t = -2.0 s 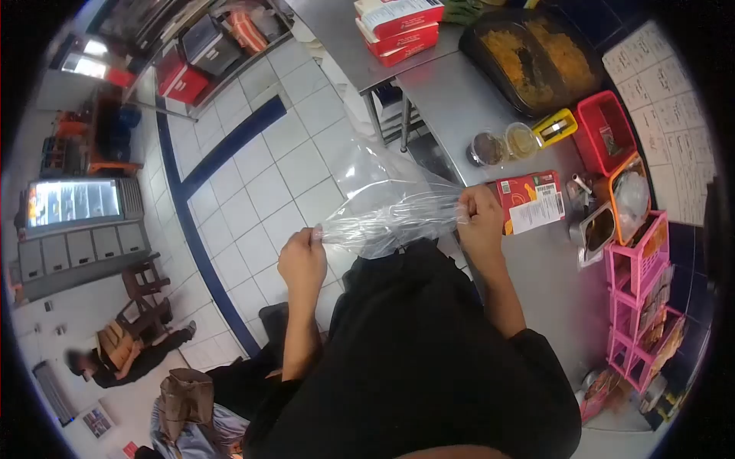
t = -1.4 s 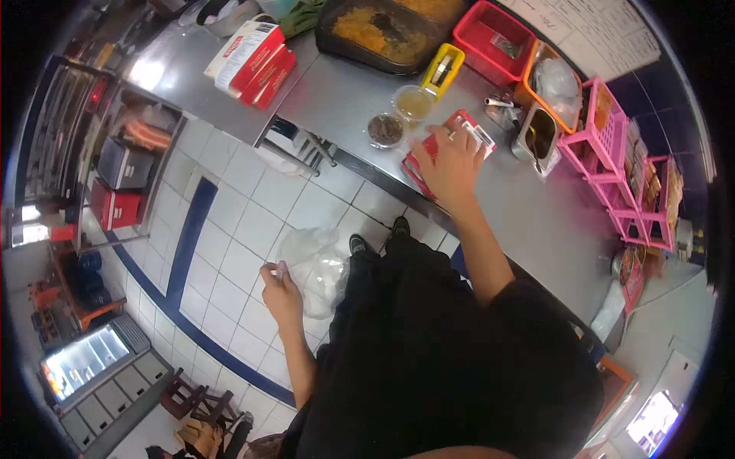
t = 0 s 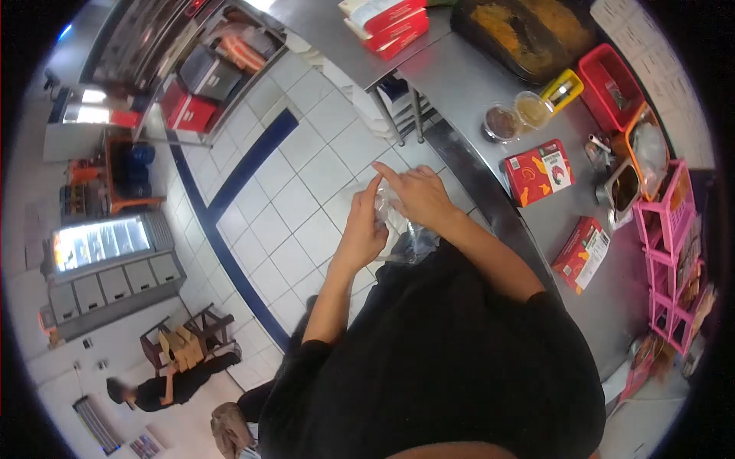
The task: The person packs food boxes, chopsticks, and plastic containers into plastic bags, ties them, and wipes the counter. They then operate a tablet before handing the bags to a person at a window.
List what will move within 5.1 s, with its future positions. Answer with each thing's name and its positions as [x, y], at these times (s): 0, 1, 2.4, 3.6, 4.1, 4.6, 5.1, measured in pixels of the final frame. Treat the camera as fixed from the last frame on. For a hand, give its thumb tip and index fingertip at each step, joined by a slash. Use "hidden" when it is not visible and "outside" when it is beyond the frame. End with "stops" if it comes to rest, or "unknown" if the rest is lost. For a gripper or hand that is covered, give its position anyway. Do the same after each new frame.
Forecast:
large clear plastic bag: [402, 229] [397, 213] [500, 242] [531, 215] [538, 232] [556, 233] [591, 250]
red food box with white receipt: [581, 254] [581, 254] [581, 254] [536, 250] [555, 214] [554, 226] [599, 255]
red food box: [539, 172] [540, 170] [540, 212] [585, 209] hidden hidden hidden
left hand: [376, 225]/[370, 177] [355, 234]/[357, 225] [463, 259]/[471, 230] [524, 206]/[523, 206] [514, 243]/[505, 239] [563, 211]/[566, 211] [625, 212]/[634, 190]
right hand: [396, 195]/[386, 163] [521, 151]/[535, 144] [558, 212]/[567, 214] [579, 241]/[564, 220] [584, 220]/[615, 227] [631, 257]/[635, 229] [651, 313]/[655, 292]

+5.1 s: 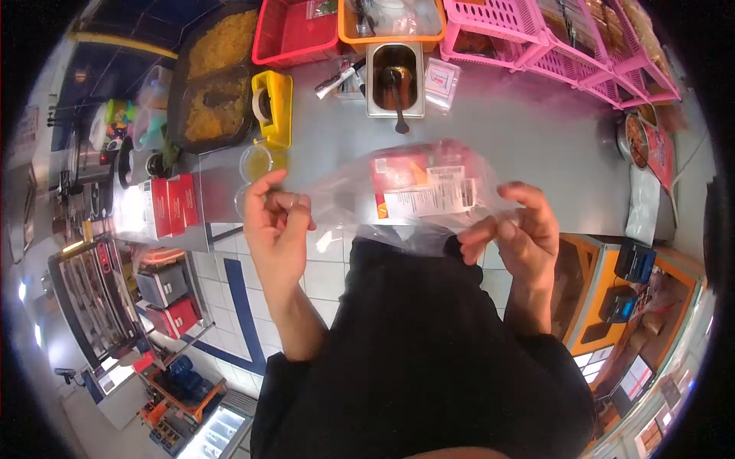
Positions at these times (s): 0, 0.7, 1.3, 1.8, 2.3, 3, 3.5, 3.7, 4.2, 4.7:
large clear plastic bag: [402, 197] [419, 184] stops
wrapped chopsticks: hidden hidden hidden hidden hidden hidden [494, 164] [438, 193] [561, 249] [451, 139]
left hand: [301, 202]/[282, 171] [301, 21]/[315, 24] [377, 16]/[373, 8] [495, 171]/[505, 152] [471, 186]/[477, 161] [470, 196]/[474, 163] [423, 118]/[409, 71] [459, 201]/[464, 165] [361, 11]/[372, 22] [447, 167]/[449, 139]
right hand: [499, 219]/[488, 172] [524, 213]/[530, 180] [504, 311]/[522, 291] [490, 340]/[501, 327] [497, 328]/[506, 314] [497, 324]/[510, 311] [515, 269]/[505, 223] [474, 179]/[451, 156] [564, 263]/[559, 238] [445, 168]/[487, 141]

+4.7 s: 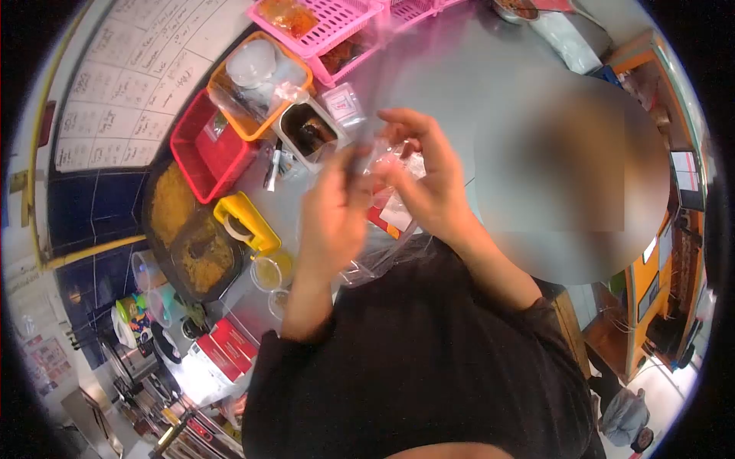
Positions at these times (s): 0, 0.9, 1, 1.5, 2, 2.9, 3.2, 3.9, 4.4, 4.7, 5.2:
large clear plastic bag: [385, 229] [422, 197] [422, 193] [403, 195] [356, 192] stops
red food box with white receipt: [393, 207] [393, 207] [393, 207] [406, 186] [391, 190] stops
wrapped chopsticks: [359, 149] [428, 207] [421, 207] hidden hidden hidden hidden hidden hidden hidden hidden
small clear plastic packet: hidden hidden hidden hidden hidden [261, 87] [267, 88] [259, 88] [261, 84] [252, 69] [206, 28]
left hand: [371, 170]/[362, 149] [437, 223]/[428, 217] [432, 218]/[422, 211] [415, 277]/[380, 280] [254, 252]/[255, 251] [252, 94]/[250, 97] [260, 91]/[250, 88] [249, 99]/[237, 97] [245, 100]/[239, 97] [281, 90]/[286, 95] [267, 103]/[261, 104]
right hand: [370, 172]/[386, 126] [486, 159]/[471, 118] [484, 162]/[468, 123] [487, 114]/[464, 85] [262, 104]/[266, 84] [256, 73]/[259, 68] [262, 85]/[262, 78] [263, 77]/[255, 73] [262, 68]/[256, 63] [243, 49]/[235, 43] [229, 8]/outside

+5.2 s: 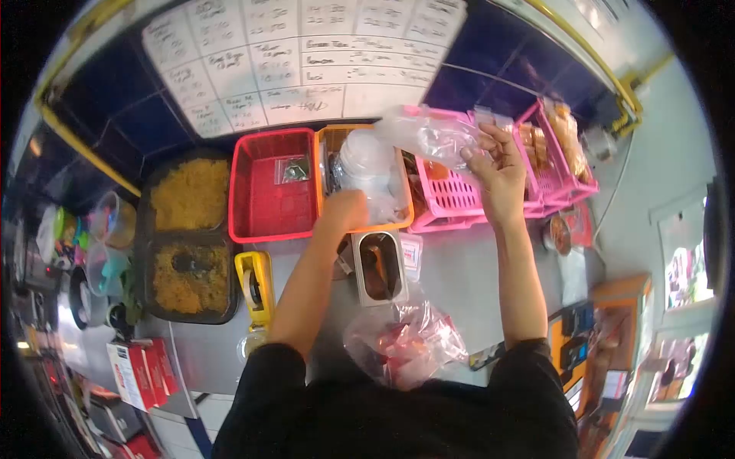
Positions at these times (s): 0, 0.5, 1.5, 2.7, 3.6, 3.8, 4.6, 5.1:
large clear plastic bag: [404, 342] [404, 342] [417, 373] [422, 344] [434, 350] stops
red food box with white receipt: [411, 344] [411, 344] [411, 344] [426, 337] [433, 345] stops
small clear plastic packet: [431, 135] [428, 334] [442, 386] hidden hidden hidden hidden hidden
small clear plastic bag: hidden hidden hidden hidden hidden [367, 210] [392, 137] [356, 147]
left hand: [370, 215]/[359, 206] [400, 311]/[394, 294] [438, 402]/[436, 397] [432, 339]/[434, 325] [349, 361]/[337, 335] [320, 309]/[314, 298] [367, 128]/[375, 129] [340, 142]/[344, 142]
right hand: [468, 153]/[480, 127] [437, 360]/[471, 322] [511, 379]/[515, 348] [439, 380]/[465, 339] [383, 195]/[381, 192] [388, 210]/[382, 205] [419, 107]/[428, 95] [479, 81]/[483, 74]

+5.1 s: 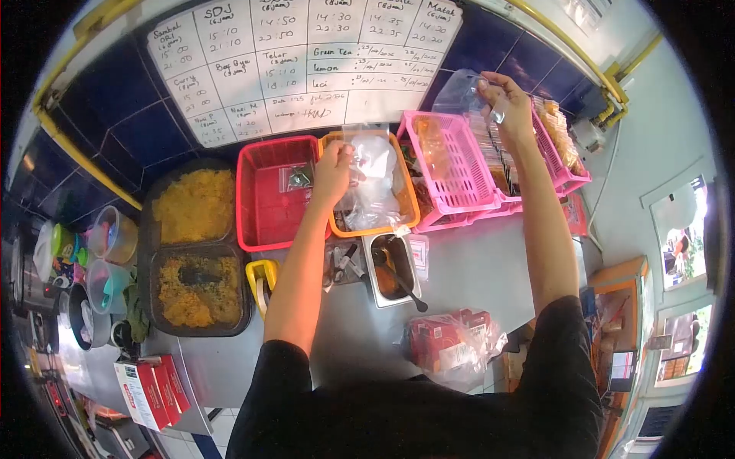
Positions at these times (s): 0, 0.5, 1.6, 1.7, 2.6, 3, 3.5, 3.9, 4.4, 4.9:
small clear plastic bag: [365, 151] [331, 131] [390, 93] [417, 66] [183, 214] [241, 204] [379, 198] [377, 202] [326, 146] [391, 163]
small clear plastic bag: [462, 98] [420, 130] hidden hidden hidden hidden hidden hidden hidden hidden
left hand: [350, 147]/[353, 146] [315, 126]/[328, 122] [357, 162]/[356, 144] [376, 136]/[378, 127] [189, 227]/[181, 210] [250, 208]/[232, 202] [407, 201]/[402, 199] [364, 183]/[354, 191] [310, 135]/[313, 132] [385, 127]/[363, 99]
right hand: [481, 85]/[482, 78] [429, 130]/[415, 116] outside outside [374, 208]/[373, 192] [395, 172]/[391, 172] [398, 161]/[395, 154] [394, 163]/[391, 157] [385, 218]/[385, 205] [409, 182]/[404, 176]

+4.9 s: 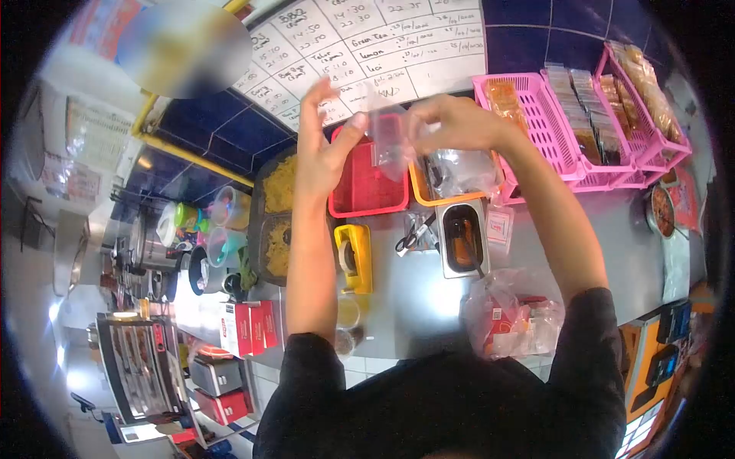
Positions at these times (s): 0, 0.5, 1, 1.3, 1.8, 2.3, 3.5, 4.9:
small clear plastic bag: [388, 138] [436, 151] [368, 194] [329, 198] [321, 232] [346, 195] [501, 262] outside
left hand: [366, 109]/[343, 92] [403, 187]/[400, 186] [364, 186]/[367, 185] [318, 211]/[321, 209] [324, 243]/[325, 238] [375, 208]/[371, 187] [474, 254]/[478, 236] outside
right hand: [414, 152]/[417, 146] [526, 117]/[535, 107] [498, 121]/[496, 119] [457, 172]/[456, 166] [452, 159]/[452, 140] [461, 163]/[454, 157] [515, 276]/[528, 272] outside

